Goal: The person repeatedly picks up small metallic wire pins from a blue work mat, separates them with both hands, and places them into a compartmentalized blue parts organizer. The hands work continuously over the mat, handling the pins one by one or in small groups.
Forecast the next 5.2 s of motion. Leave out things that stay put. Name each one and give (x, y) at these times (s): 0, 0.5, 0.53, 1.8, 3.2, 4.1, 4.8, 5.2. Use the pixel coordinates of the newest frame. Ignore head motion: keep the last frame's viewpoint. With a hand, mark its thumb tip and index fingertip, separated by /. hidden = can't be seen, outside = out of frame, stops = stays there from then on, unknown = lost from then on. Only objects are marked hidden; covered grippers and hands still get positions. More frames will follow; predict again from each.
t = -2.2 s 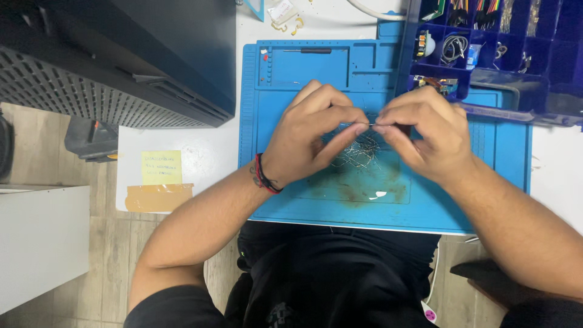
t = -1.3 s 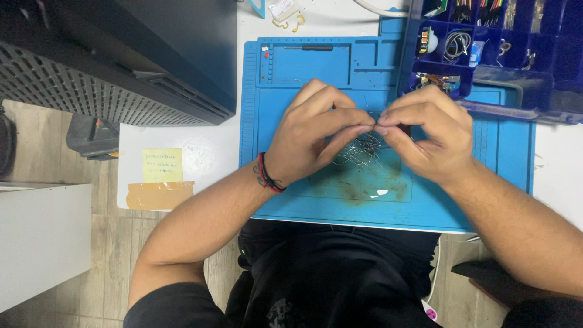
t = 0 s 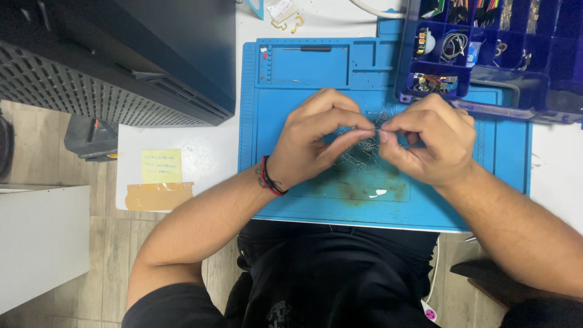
thin metal wire pin: hidden hidden hidden hidden hidden hidden (364, 108) (356, 96)
left hand: (368, 132)/(375, 127) (368, 131)/(373, 128) (368, 131)/(373, 128) (364, 126)/(373, 124) (326, 109)/(339, 110) (331, 113)/(327, 115) (355, 120)/(357, 108) (339, 93)/(351, 89)
right hand: (379, 126)/(386, 125) (376, 126)/(380, 127) (375, 126)/(380, 127) (376, 122)/(380, 121) (512, 20)/(525, 3) (388, 107)/(389, 92) (381, 105)/(383, 107) (365, 125)/(363, 111)

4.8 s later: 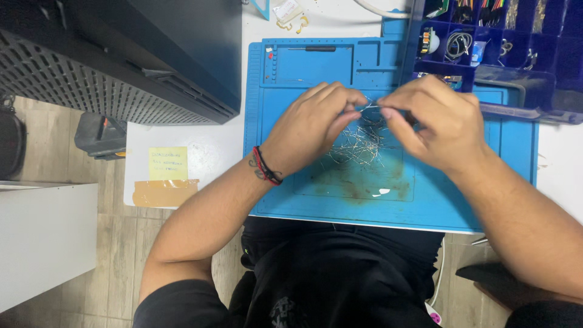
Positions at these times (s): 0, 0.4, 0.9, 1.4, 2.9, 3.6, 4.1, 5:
thin metal wire pin: (368, 107) (360, 94) (373, 120) (371, 135) (374, 126) hidden hidden hidden
left hand: (359, 118)/(361, 106) (343, 91)/(356, 88) (366, 124)/(375, 118) (366, 139)/(364, 136) (372, 130)/(376, 126) (343, 92)/(325, 93) (323, 94)/(317, 90) (167, 309)/(162, 298)
right hand: (385, 103)/(387, 105) (369, 123)/(367, 110) (376, 117)/(381, 114) (378, 128)/(376, 127) (375, 123)/(374, 121) outside (423, 134)/(425, 114) outside

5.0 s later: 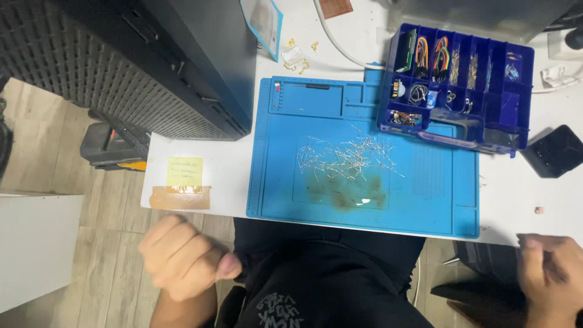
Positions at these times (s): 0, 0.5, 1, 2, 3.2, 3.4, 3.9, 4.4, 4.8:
thin metal wire pin: hidden hidden hidden hidden hidden (342, 159) (367, 134) stops
left hand: (230, 258)/(212, 262) outside outside (314, 111)/(328, 126) (316, 110)/(325, 128) (332, 115)/(338, 129) (362, 134)/(364, 134) (356, 123)/(356, 126) (351, 117)/(350, 118)
right hand: (536, 238)/(526, 237) (551, 256)/(541, 264) (562, 277)/(549, 272) (348, 158)/(349, 163) (348, 160)/(347, 160) (350, 161)/(349, 155) (376, 135)/(373, 132) (366, 138)/(365, 130) (370, 134)/(366, 133)

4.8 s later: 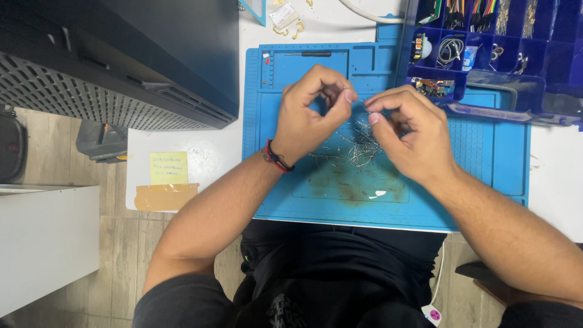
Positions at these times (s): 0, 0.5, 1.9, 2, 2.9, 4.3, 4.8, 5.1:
thin metal wire pin: (367, 111) (378, 105) (375, 105) (375, 106) (377, 108) (379, 112) stops
left hand: (348, 90)/(347, 92) (365, 105)/(366, 99) (370, 107)/(372, 104) (371, 107)/(373, 104) (370, 108)/(376, 101) (373, 113)/(377, 108) (373, 112)/(378, 108) (373, 110)/(381, 104)
right hand: (375, 110)/(370, 108) (391, 103)/(385, 102) (381, 102)/(381, 100) (384, 102)/(382, 101) (380, 104)/(383, 104) (384, 108)/(386, 107) (382, 110)/(385, 110) (377, 108)/(383, 107)

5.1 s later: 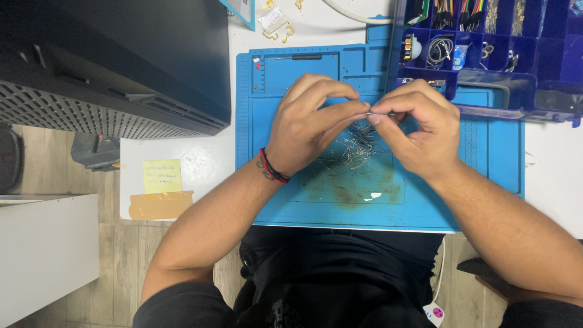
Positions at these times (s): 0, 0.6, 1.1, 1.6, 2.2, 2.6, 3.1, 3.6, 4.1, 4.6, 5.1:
thin metal wire pin: hidden hidden (366, 108) (369, 112) (370, 115) (370, 119) (371, 120) (370, 118) (372, 117) (372, 118) hidden
left hand: (362, 113)/(371, 107) (362, 110)/(365, 105) (362, 110)/(364, 106) (365, 115)/(365, 110) (368, 124)/(369, 118) (368, 122)/(371, 117) (365, 121)/(372, 118) (365, 120)/(372, 117) (369, 123)/(374, 118) (371, 124)/(376, 118) (369, 118)/(366, 111)
right hand: (368, 110)/(373, 110) (379, 104)/(381, 105) outside unknown

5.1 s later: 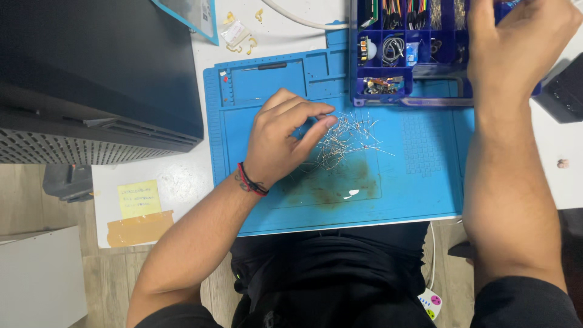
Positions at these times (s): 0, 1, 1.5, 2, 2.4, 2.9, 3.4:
thin metal wire pin: hidden hidden hidden hidden hidden (320, 98) (333, 118)
left hand: (333, 121)/(330, 114) (314, 116)/(334, 104) (316, 108)/(319, 119) (325, 115)/(326, 118) (329, 118)/(331, 118) (312, 103)/(319, 97) (332, 122)/(333, 111)
right hand: outside/(506, 24) (423, 36)/(424, 24) (404, 50)/(401, 41) (347, 114)/(346, 95) (336, 118)/(338, 110) (352, 101)/(355, 100) (343, 110)/(342, 113)

